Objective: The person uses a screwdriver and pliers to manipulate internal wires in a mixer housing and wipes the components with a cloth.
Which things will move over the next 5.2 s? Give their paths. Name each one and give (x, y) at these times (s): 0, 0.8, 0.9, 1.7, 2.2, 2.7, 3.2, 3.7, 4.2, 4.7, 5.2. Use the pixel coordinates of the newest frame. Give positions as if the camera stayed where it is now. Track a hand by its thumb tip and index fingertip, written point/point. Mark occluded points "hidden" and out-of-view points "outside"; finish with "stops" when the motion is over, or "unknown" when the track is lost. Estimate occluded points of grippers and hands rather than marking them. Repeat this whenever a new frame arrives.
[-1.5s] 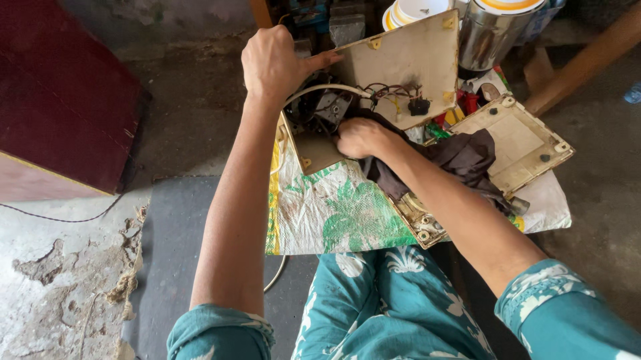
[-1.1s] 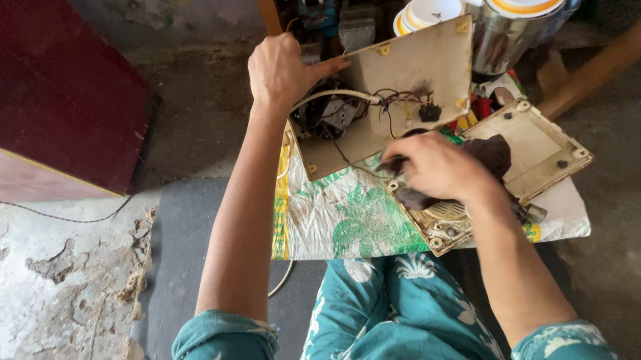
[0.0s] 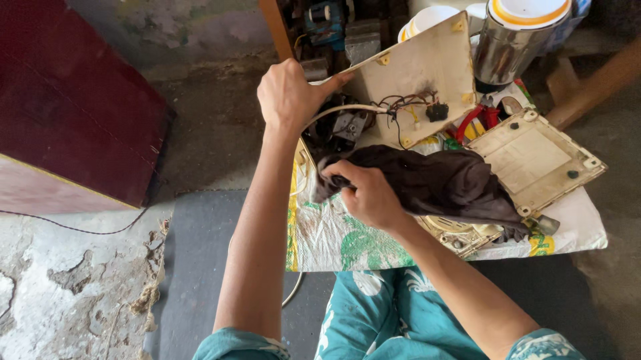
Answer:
cream plastic mixer housing: (386, 92) (377, 115) (387, 103) (375, 117) (376, 116) (378, 117) stops
dark brown cloth: (431, 182) (457, 176) (464, 179) (411, 129) (419, 160) (498, 168) stops
left hand: (348, 77)/(294, 90) (354, 82)/(300, 95) (354, 79)/(300, 92) (351, 83)/(298, 91) (349, 83)/(298, 92) (345, 94)/(294, 108) (347, 92)/(295, 103) (347, 92)/(296, 105) (348, 94)/(295, 104) (347, 97)/(296, 107) (351, 99)/(298, 109)
right hand: (343, 183)/(327, 166) (373, 98)/(362, 86) (353, 127)/(348, 108) (407, 87)/(403, 69) (457, 144)/(445, 126) (404, 147)/(404, 143) (339, 154)/(341, 125) (329, 123)/(338, 111) (327, 121)/(330, 111) (320, 131)/(329, 115) (333, 155)/(352, 128)

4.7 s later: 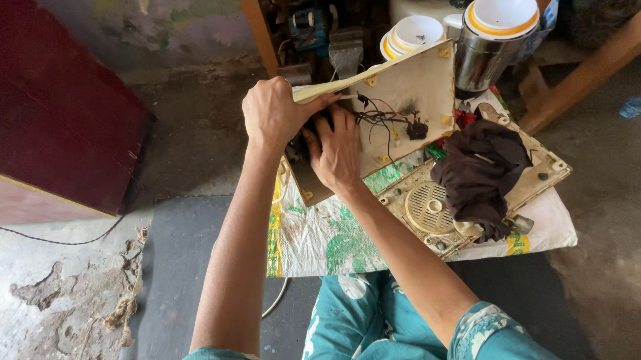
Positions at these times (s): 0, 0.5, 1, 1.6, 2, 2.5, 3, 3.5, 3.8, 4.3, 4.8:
cream plastic mixer housing: (369, 120) (370, 119) (370, 117) (370, 125) (365, 120) (368, 123) (367, 122) (369, 121) (370, 127) (368, 120) (360, 131)
dark brown cloth: (481, 175) (481, 175) (481, 175) (481, 175) (481, 175) (481, 175) (481, 175) (498, 144) (492, 154) (500, 148) (500, 148)
green-handled screwdriver: (435, 152) (435, 152) (435, 152) (435, 152) (435, 152) (435, 152) (435, 152) (435, 152) (435, 152) (457, 152) (511, 120)
left hand: (335, 99)/(283, 109) (338, 101)/(285, 111) (336, 100)/(284, 111) (339, 102)/(287, 109) (336, 108)/(289, 105) (334, 109)/(284, 111) (332, 108)/(285, 111) (337, 111)/(288, 109) (335, 118)/(286, 119) (330, 113)/(288, 116) (328, 127)/(284, 124)
right hand: (308, 134)/(317, 117) (321, 158)/(340, 130) (302, 147)/(328, 109) (318, 147)/(331, 120) (404, 135)/(406, 125) (401, 167)/(397, 152) (421, 156)/(413, 153) (452, 161)/(477, 133) (467, 160)/(483, 139) (465, 163)/(468, 148) (507, 130)/(521, 120)

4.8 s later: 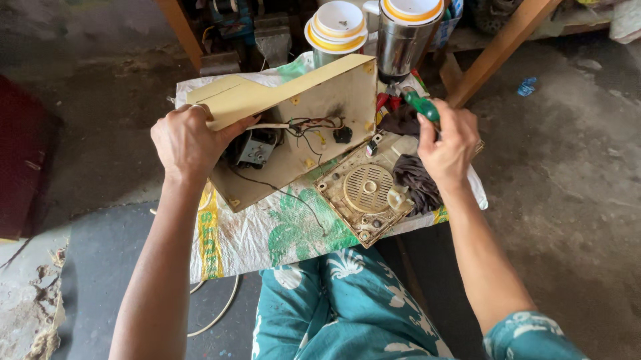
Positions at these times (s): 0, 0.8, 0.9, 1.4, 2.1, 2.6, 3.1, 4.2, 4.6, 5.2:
dark brown cloth: (413, 165) (422, 146) (434, 141) (416, 148) (418, 147) (417, 150) (409, 145) (427, 157) (448, 138) (427, 155)
beige vented base plate: (397, 170) (397, 170) (397, 170) (397, 170) (397, 170) (397, 170) (397, 170) (382, 179) (352, 169) (348, 153)
green-handled screwdriver: (422, 106) (383, 114) (383, 114) (383, 114) (383, 114) (383, 114) (383, 114) (383, 114) hidden hidden
small translucent plastic part: (399, 199) (399, 199) (399, 199) (399, 199) (363, 130) (353, 26) hidden hidden hidden hidden
left hand: (254, 122)/(206, 121) (269, 153)/(227, 139) (310, 184)/(282, 164) (393, 213)/(382, 182) (361, 151)/(357, 126) (355, 37)/(334, 24) unknown
right hand: (423, 115)/(432, 106) (438, 118)/(437, 105) (466, 107)/(463, 92) (391, 164)/(400, 138) (411, 147)/(415, 134) (408, 154)/(413, 140) (402, 149)/(406, 135) (433, 146)/(443, 130) (468, 123)/(463, 109) (433, 134)/(445, 118)

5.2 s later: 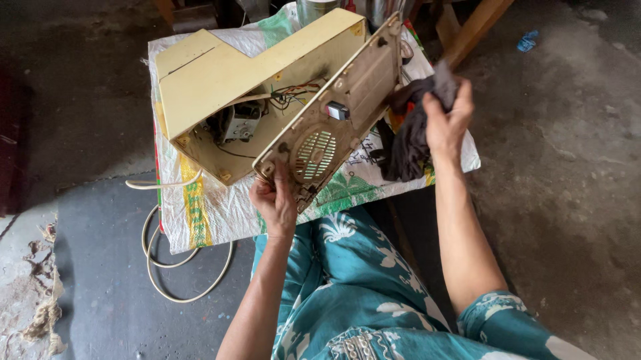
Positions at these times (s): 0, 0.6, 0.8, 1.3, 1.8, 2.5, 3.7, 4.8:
dark brown cloth: (419, 122) (398, 134) (398, 133) (361, 106) (356, 144) (369, 139) (372, 74) (391, 69)
beige vented base plate: (333, 122) (347, 109) (340, 110) (328, 117) (331, 113) (335, 111) (334, 111) (329, 113)
left hand: (280, 165)/(287, 167) (286, 149)/(287, 142) (282, 153)/(286, 147) (272, 149)/(276, 145) (270, 142)/(275, 138) (274, 138)/(276, 133) (276, 138)/(277, 131) (273, 141)/(272, 134)
right hand: (425, 98)/(438, 80) (383, 164)/(390, 117) (391, 150)/(401, 111) (354, 119)/(363, 73) (351, 155)/(359, 115) (373, 134)/(374, 102) (369, 70)/(376, 40) (394, 68)/(409, 39)

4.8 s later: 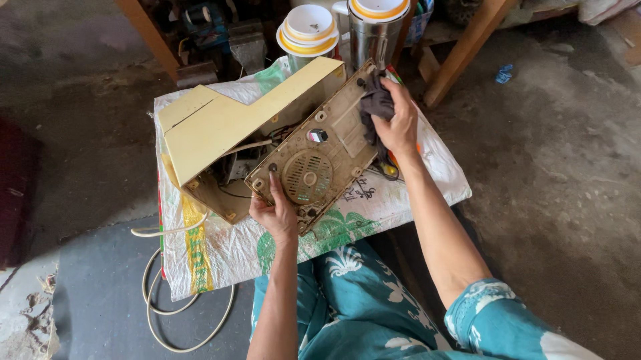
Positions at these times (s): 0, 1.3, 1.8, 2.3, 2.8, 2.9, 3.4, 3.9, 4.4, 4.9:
dark brown cloth: (377, 108) (380, 128) (340, 172) (327, 195) (335, 196) (340, 192) (320, 217) (303, 176) (302, 212) (309, 218)
beige vented base plate: (324, 150) (327, 150) (326, 147) (324, 147) (323, 147) (325, 146) (329, 142) stops
left hand: (274, 179)/(273, 173) (273, 178)/(274, 172) (273, 177)/(273, 172) (270, 179)/(270, 171) (271, 180)/(271, 173) (270, 182)/(272, 176) (262, 191)/(276, 180) (262, 190)/(279, 176) (254, 188)/(282, 180) (256, 188)/(277, 176)
right hand: (379, 107)/(390, 83) (384, 133)/(394, 114) (337, 187)/(333, 161) (328, 207)/(322, 187) (331, 212)/(327, 199) (330, 205)/(332, 193) (324, 233)/(308, 222) (299, 185)/(296, 160) (316, 226)/(292, 210) (320, 224)/(299, 214)

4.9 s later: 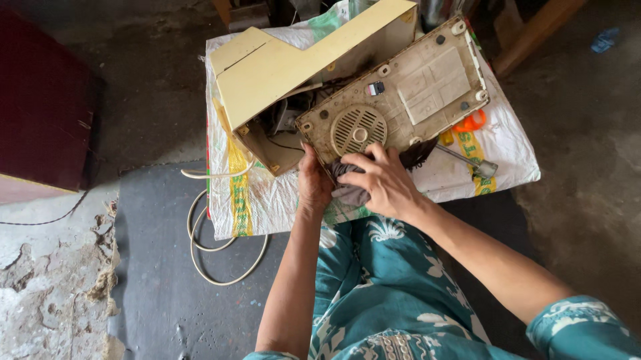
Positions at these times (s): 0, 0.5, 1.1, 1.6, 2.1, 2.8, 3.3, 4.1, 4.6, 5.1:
dark brown cloth: (353, 182) (436, 123) (399, 162) (413, 153) (394, 150) (395, 108) (348, 113) (376, 107) (360, 122) (480, 134)
beige vented base plate: (393, 102) (387, 107) (393, 104) (392, 104) (393, 102) (392, 112) (401, 109) (397, 110) (399, 112) (383, 123)
left hand: (302, 142)/(325, 132) (299, 143)/(321, 131) (301, 141)/(324, 131) (302, 143)/(323, 131) (302, 141)/(325, 130) (304, 143)/(324, 132) (309, 145)/(330, 138) (306, 143)/(329, 136) (308, 142)/(329, 136) (321, 143)/(331, 153)
right hand: (363, 189)/(344, 177) (429, 133)/(423, 118) (393, 179)/(385, 155) (413, 165)/(402, 144) (390, 154)/(390, 143) (379, 116)/(388, 91) (353, 139)/(353, 100) (367, 128)/(371, 100) (373, 144)/(374, 105) (487, 129)/(501, 106)

